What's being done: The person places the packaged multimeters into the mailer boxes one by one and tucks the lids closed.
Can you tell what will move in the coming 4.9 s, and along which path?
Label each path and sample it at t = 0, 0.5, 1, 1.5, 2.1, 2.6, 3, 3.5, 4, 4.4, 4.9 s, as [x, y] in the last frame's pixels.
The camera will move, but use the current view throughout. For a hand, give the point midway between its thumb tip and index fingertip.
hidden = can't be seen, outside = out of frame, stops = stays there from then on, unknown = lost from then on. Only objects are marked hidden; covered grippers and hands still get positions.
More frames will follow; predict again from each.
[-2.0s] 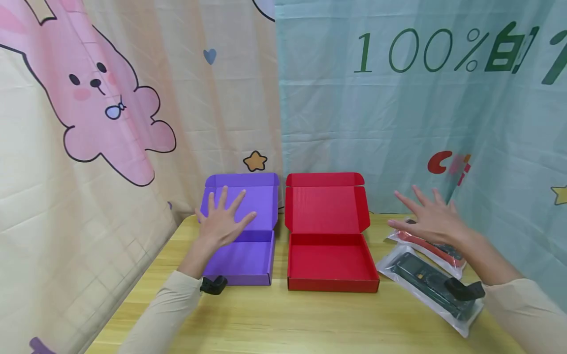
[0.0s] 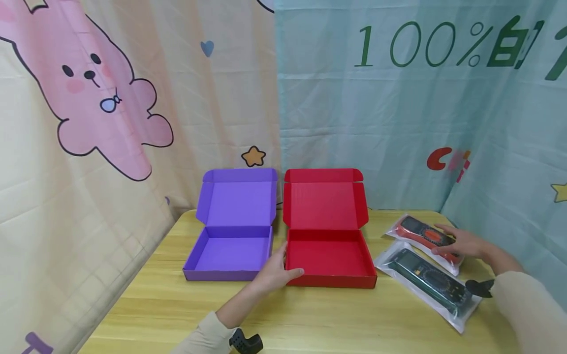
bagged orange multimeter: [427, 239] [427, 239] [431, 234] [436, 228] [430, 219] [417, 213] [394, 213] [362, 222] [338, 235] [332, 242] [324, 245]

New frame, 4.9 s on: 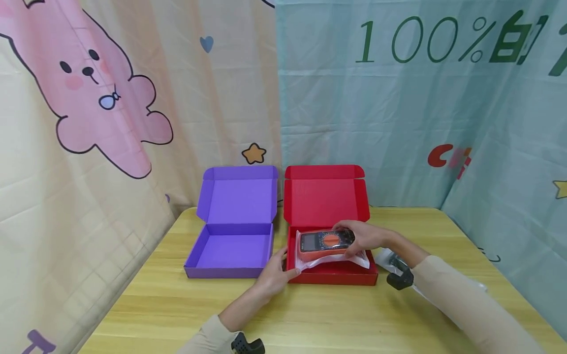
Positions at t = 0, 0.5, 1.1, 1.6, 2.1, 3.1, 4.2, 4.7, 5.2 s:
left hand: [294, 259] [293, 258] [293, 258] [294, 258] [292, 256] [285, 196] [291, 196] stops
right hand: [336, 246] [331, 248] [332, 253] [333, 248] [340, 238] [366, 194] [358, 197] stops

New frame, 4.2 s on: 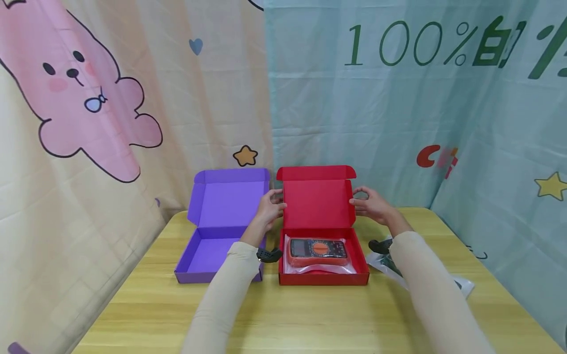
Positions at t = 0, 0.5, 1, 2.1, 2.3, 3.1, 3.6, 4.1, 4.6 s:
left hand: [284, 198] [284, 198] [283, 201] [281, 211] [281, 216] [282, 230] [281, 229] [273, 224] [275, 235]
right hand: [350, 198] [349, 197] [350, 198] [351, 206] [353, 210] [354, 226] [358, 229] [373, 224] [371, 236]

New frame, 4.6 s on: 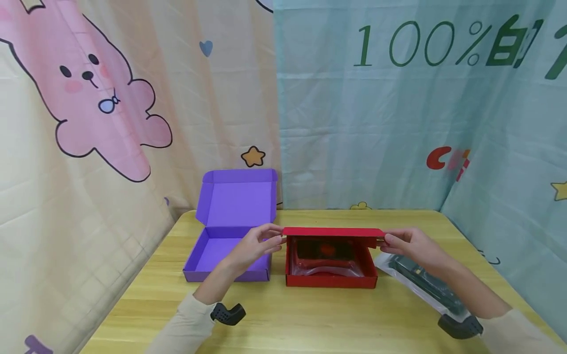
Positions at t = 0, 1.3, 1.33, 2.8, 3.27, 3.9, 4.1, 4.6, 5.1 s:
red mailer box: [330, 234] [331, 252] [331, 252] [331, 260] stops
left hand: [282, 236] [282, 252] [282, 253] [289, 264] [289, 271] [290, 273] [290, 273] [286, 284] [283, 282]
right hand: [379, 238] [379, 257] [379, 258] [371, 266] [369, 272] [341, 269] [337, 275] stops

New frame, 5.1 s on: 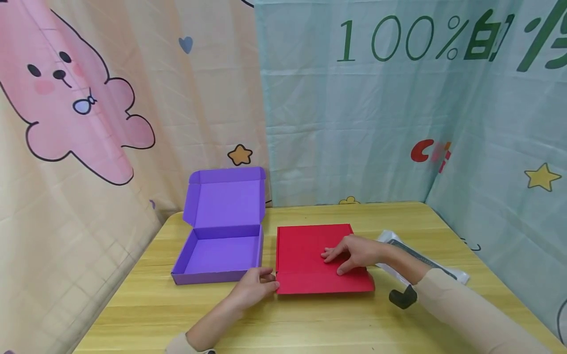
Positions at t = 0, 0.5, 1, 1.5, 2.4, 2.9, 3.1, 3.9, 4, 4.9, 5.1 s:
left hand: [274, 280] [277, 271] [296, 273] [295, 275] [290, 269] [280, 267] [278, 266] [279, 270] [279, 270] [282, 267] [283, 265]
right hand: [327, 269] [327, 267] [360, 263] [362, 280] [364, 272] [361, 271] [358, 266] [356, 272] [356, 272] [356, 270] [356, 267]

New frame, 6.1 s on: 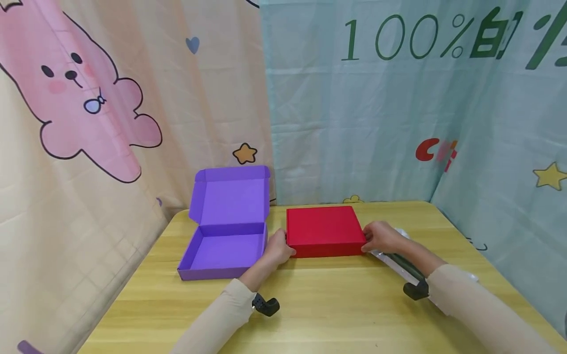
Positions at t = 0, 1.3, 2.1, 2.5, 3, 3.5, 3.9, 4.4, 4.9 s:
bagged dark green multimeter: [409, 269] [409, 269] [409, 269] [409, 269] [421, 265] [421, 265] [422, 263] [422, 251] [411, 233]
left hand: [291, 245] [223, 228] [187, 252] [182, 264] stops
right hand: [359, 246] [387, 235] [407, 247] [412, 256] [416, 262] [416, 262] [419, 260] [418, 249] [405, 233]

